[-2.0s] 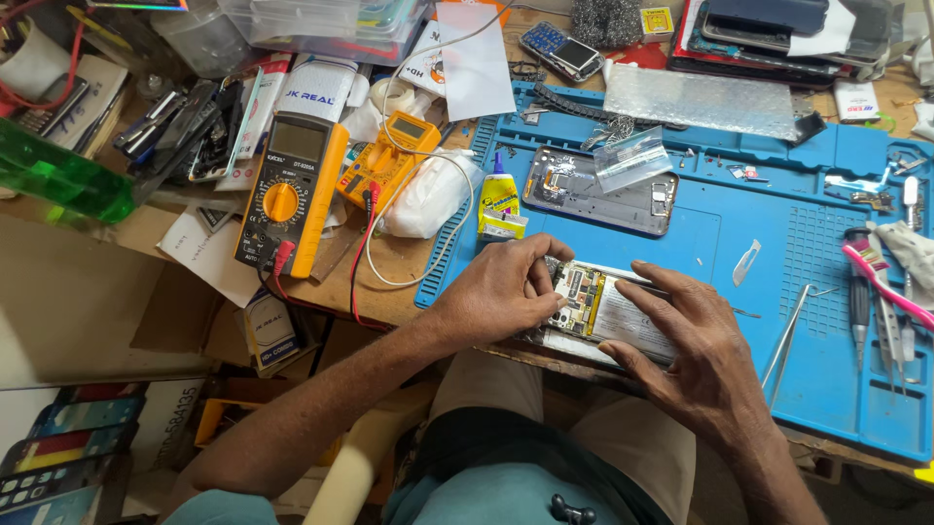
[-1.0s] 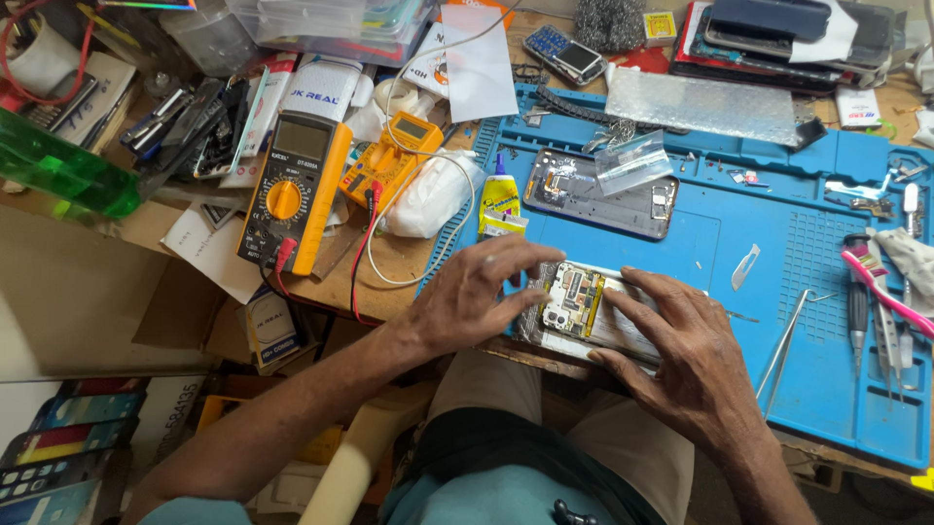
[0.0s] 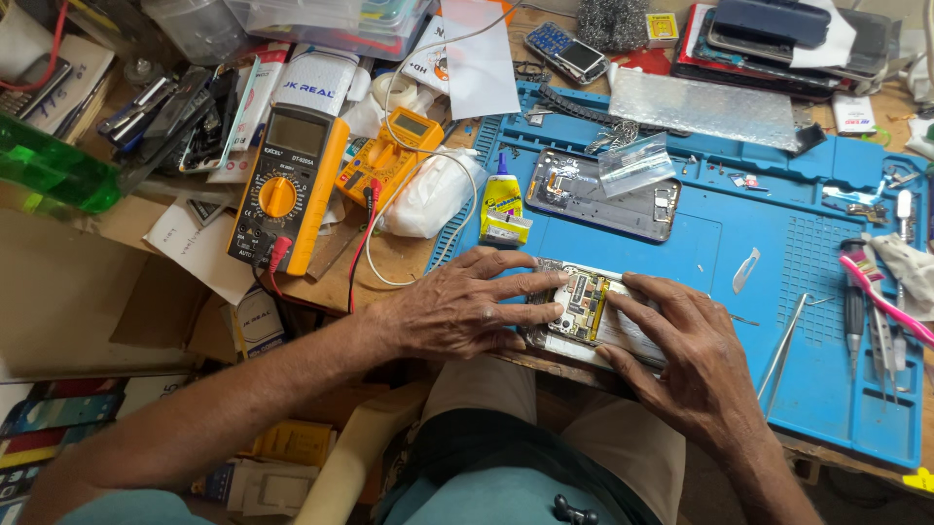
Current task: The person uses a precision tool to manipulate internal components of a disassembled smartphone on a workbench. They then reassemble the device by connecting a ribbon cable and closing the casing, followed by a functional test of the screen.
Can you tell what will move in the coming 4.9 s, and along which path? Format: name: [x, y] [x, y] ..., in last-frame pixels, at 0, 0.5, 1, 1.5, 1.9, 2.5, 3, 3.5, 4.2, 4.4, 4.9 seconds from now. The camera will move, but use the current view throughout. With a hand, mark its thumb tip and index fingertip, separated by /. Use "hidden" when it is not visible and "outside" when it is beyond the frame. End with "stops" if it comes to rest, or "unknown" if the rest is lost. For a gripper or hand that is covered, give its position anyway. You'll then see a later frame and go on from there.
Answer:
opened smartphone with exposed battery: [609, 315] [607, 314] [608, 320] [622, 313] [630, 318] [647, 357] [659, 364] [663, 356] [626, 309] [621, 315] [633, 324]
left hand: [518, 353]/[561, 311] [509, 352]/[558, 316] [507, 360]/[555, 339] [521, 366]/[571, 334] [544, 328]/[568, 278] [591, 317]/[596, 327] [620, 284]/[625, 298] [611, 267]/[621, 287] [568, 282]/[571, 298] [556, 311]/[540, 293] [528, 347]/[556, 315]
right hand: [609, 353]/[615, 296] [608, 353]/[614, 294] [606, 356]/[612, 297] [636, 365]/[644, 299] [631, 360]/[645, 272] [662, 319]/[674, 249] [675, 281]/[661, 277] [661, 258]/[650, 265] [620, 356]/[631, 255] [628, 366]/[618, 264] [837, 333]/[842, 315]

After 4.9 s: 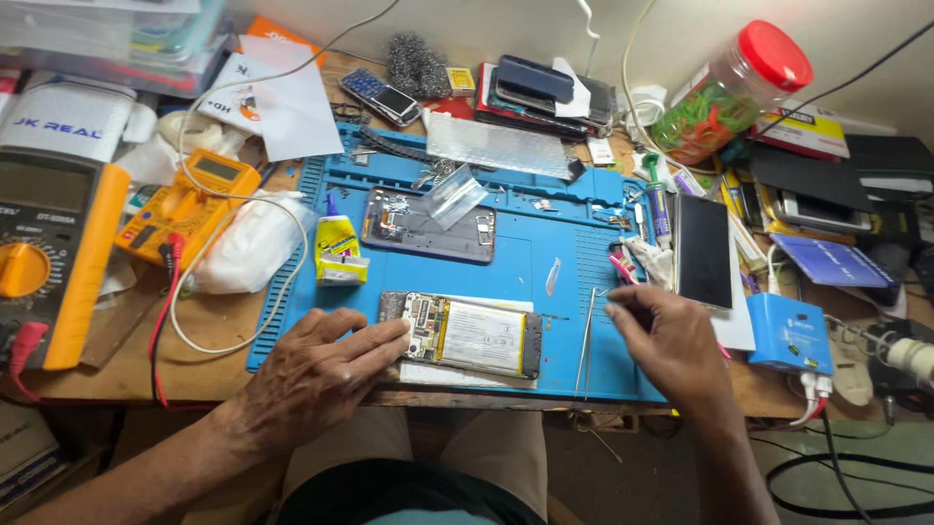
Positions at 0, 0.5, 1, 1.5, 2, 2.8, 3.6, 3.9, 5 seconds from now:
opened smartphone with exposed battery: [470, 335] [481, 331] [488, 337] [474, 339] [470, 339] [466, 339] [448, 330] [448, 331] [444, 337]
black precision screwdriver: [625, 294] [625, 294] [625, 294] [623, 267] [560, 202] [496, 209] [488, 289] [484, 284] [467, 311]
pink and white toothbrush: [622, 265] [622, 265] [682, 253] [624, 278] stops
left hand: [379, 381]/[401, 342] [397, 387]/[412, 329] [405, 390]/[421, 333] [392, 392]/[406, 340] [396, 402]/[405, 340] [387, 398]/[401, 344] [385, 387]/[399, 339] [387, 388]/[397, 350] [388, 390]/[398, 350]
right hand: [608, 310]/[609, 297] [662, 285]/[670, 268] [681, 288]/[692, 270] [619, 287]/[642, 287] [533, 226]/[552, 179] [466, 230]/[479, 204] [462, 308]/[507, 237] [457, 303]/[502, 235] [438, 334]/[464, 279]

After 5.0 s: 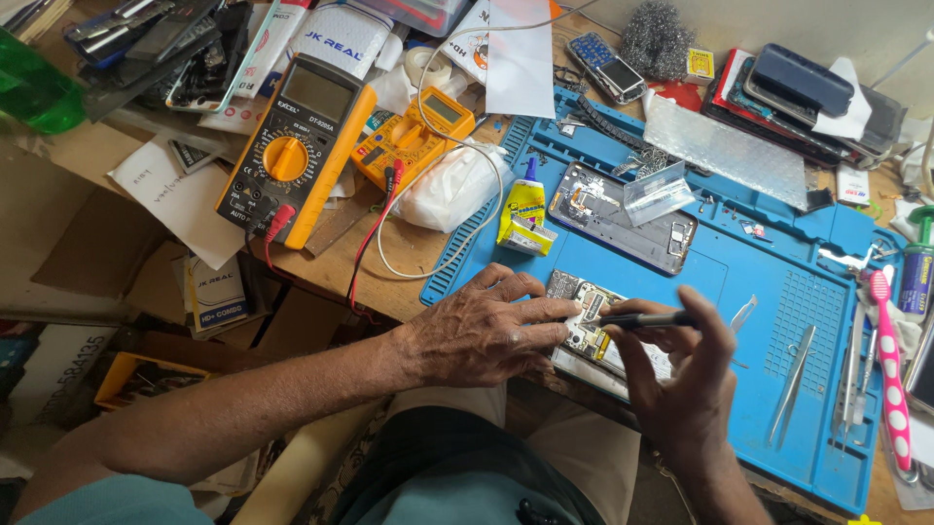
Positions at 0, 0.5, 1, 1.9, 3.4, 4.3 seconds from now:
opened smartphone with exposed battery: [616, 338] [608, 334] [605, 334] [604, 334] [632, 361] [624, 350]
black precision screwdriver: [642, 319] [620, 300] [618, 307] [619, 299] [687, 232] [681, 270]
left hand: [540, 368]/[564, 334] [540, 359]/[572, 331] [536, 364]/[576, 333] [536, 359]/[576, 331] [552, 375]/[581, 289] [549, 369]/[581, 312]
right hand: [611, 334]/[678, 291] [594, 317]/[625, 263] [590, 321]/[604, 267] [594, 322]/[610, 257] [673, 237]/[749, 179] [677, 267]/[737, 225]

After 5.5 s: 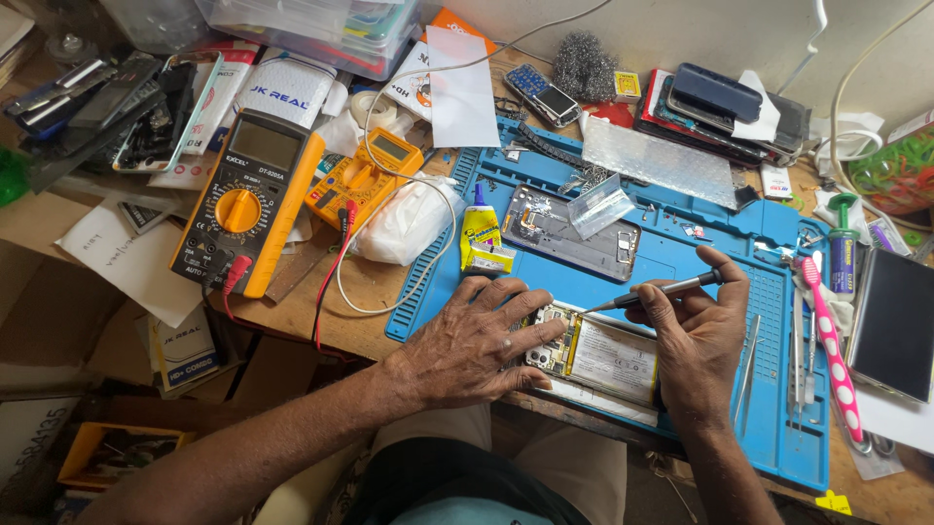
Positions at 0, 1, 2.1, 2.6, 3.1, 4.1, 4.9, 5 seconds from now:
black precision screwdriver: [654, 293] [654, 298] [656, 319] [643, 325] [636, 328] [650, 319] [615, 298] [611, 286]
left hand: [542, 385]/[561, 324] [542, 382]/[560, 322] [553, 332]/[547, 316] [552, 332]/[545, 323] [549, 335]/[544, 322] [549, 372]/[559, 325] [551, 375]/[559, 324] [552, 384]/[558, 324]
right hand: [645, 292]/[698, 254] [636, 299]/[697, 258] [643, 322]/[717, 282] [626, 332]/[702, 292] [619, 338]/[693, 296] [629, 319]/[693, 286] [606, 310]/[628, 256] [598, 308]/[612, 251]

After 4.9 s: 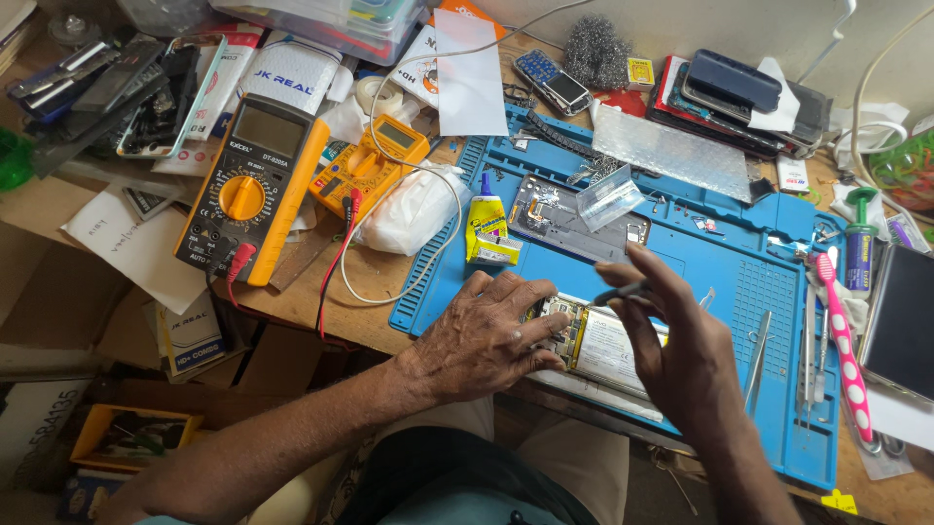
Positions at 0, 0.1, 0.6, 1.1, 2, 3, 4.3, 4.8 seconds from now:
black precision screwdriver: [622, 293] [618, 281] [623, 277] [618, 277] [664, 274] [636, 218] [655, 350] [663, 340]
left hand: [556, 370]/[565, 318] [556, 378]/[563, 318] [546, 373]/[561, 319] [550, 370]/[564, 317] [547, 378]/[561, 324] [530, 345]/[534, 314] [530, 385]/[556, 349] [536, 395]/[558, 344]
right hand: [613, 305]/[636, 250] [605, 303]/[621, 245] [601, 291]/[622, 236] [598, 285]/[622, 228] [631, 278]/[693, 220] [614, 226]/[670, 164] [639, 352]/[706, 317] [649, 343]/[716, 311]

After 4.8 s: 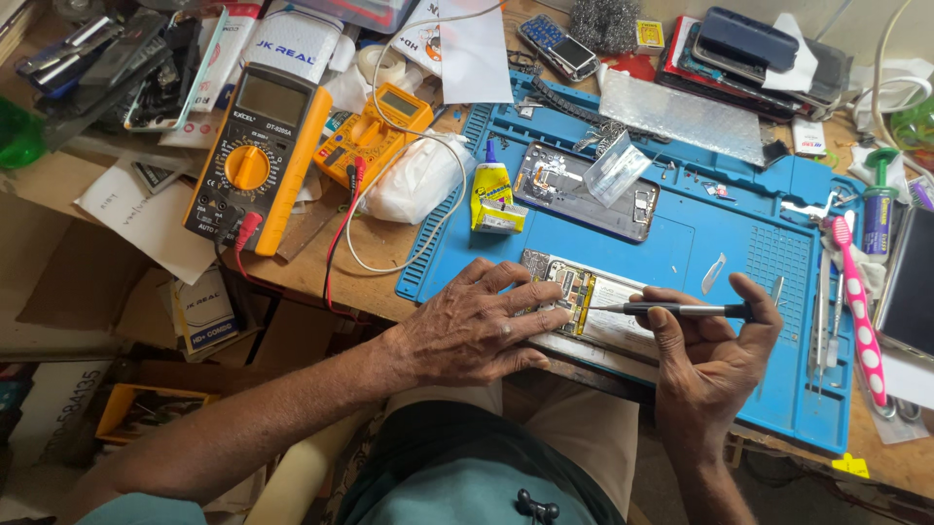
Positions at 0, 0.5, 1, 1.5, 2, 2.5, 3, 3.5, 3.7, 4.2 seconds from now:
black precision screwdriver: [671, 309] [668, 305] [670, 308] [667, 309] [661, 306] [665, 312] [665, 315] [674, 321] [666, 323] [655, 325]
left hand: [541, 364]/[564, 314] [541, 363]/[565, 316] [541, 363]/[565, 316] [541, 342]/[569, 299] [561, 320]/[570, 299] [560, 313]/[563, 301] [563, 313]/[562, 300] [544, 332]/[570, 302] [538, 343]/[569, 312] [538, 341]/[569, 309]
right hand: [657, 312]/[727, 279] [648, 310]/[716, 277] [654, 312]/[720, 280] [649, 312]/[717, 281] [645, 307]/[720, 274] [648, 315]/[734, 284] [639, 321]/[729, 294] [652, 323]/[744, 300] [640, 325]/[725, 299] [631, 325]/[704, 299]

